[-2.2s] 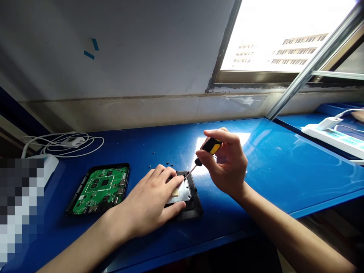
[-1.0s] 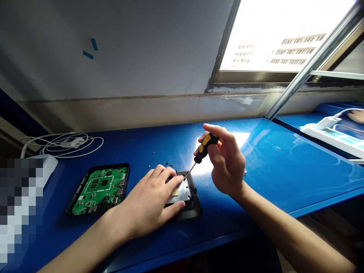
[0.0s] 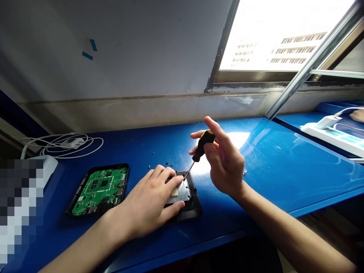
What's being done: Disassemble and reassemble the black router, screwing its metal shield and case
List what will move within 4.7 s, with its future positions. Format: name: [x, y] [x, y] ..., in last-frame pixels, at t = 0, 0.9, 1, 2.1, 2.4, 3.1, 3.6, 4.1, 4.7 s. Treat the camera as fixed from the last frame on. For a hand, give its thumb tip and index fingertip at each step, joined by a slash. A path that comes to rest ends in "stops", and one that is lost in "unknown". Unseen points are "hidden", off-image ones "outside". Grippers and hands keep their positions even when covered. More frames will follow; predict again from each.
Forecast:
right hand: [206, 147]/[206, 121] [198, 153]/[200, 134] [203, 152]/[201, 133] [199, 150]/[202, 123] [194, 151]/[201, 132] [198, 149]/[200, 132] [205, 147]/[201, 126] [199, 149]/[198, 134] [200, 148]/[200, 127]

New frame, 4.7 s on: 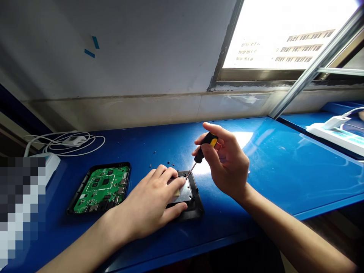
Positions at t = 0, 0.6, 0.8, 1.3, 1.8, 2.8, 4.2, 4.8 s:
right hand: [203, 148]/[204, 126] [209, 144]/[203, 123] [202, 147]/[201, 125] [210, 146]/[203, 125] [202, 148]/[199, 129] [208, 146]/[200, 126] [204, 145]/[201, 125] [201, 145]/[202, 127]

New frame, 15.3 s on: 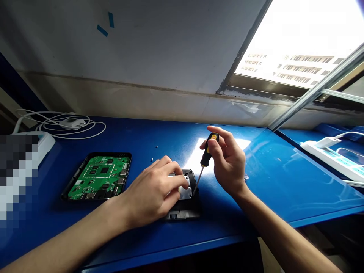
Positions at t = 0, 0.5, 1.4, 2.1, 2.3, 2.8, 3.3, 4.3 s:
left hand: [178, 186]/[187, 191] [182, 197]/[192, 195] [178, 195]/[191, 199] [178, 195]/[193, 196] [178, 195]/[192, 196] [180, 195]/[194, 199] [178, 194]/[194, 195] [183, 199]/[194, 199]

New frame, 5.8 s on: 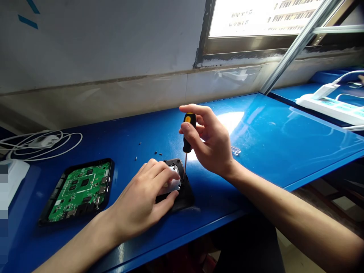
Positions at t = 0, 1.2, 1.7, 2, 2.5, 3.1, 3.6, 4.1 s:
left hand: [173, 189]/[179, 184] [167, 181]/[175, 186] [167, 183]/[175, 186] [172, 188]/[179, 185] stops
right hand: [183, 123]/[180, 111] [187, 121]/[185, 111] [188, 120]/[186, 113] [188, 120]/[187, 114] [189, 121]/[187, 115] [192, 119]/[191, 113] stops

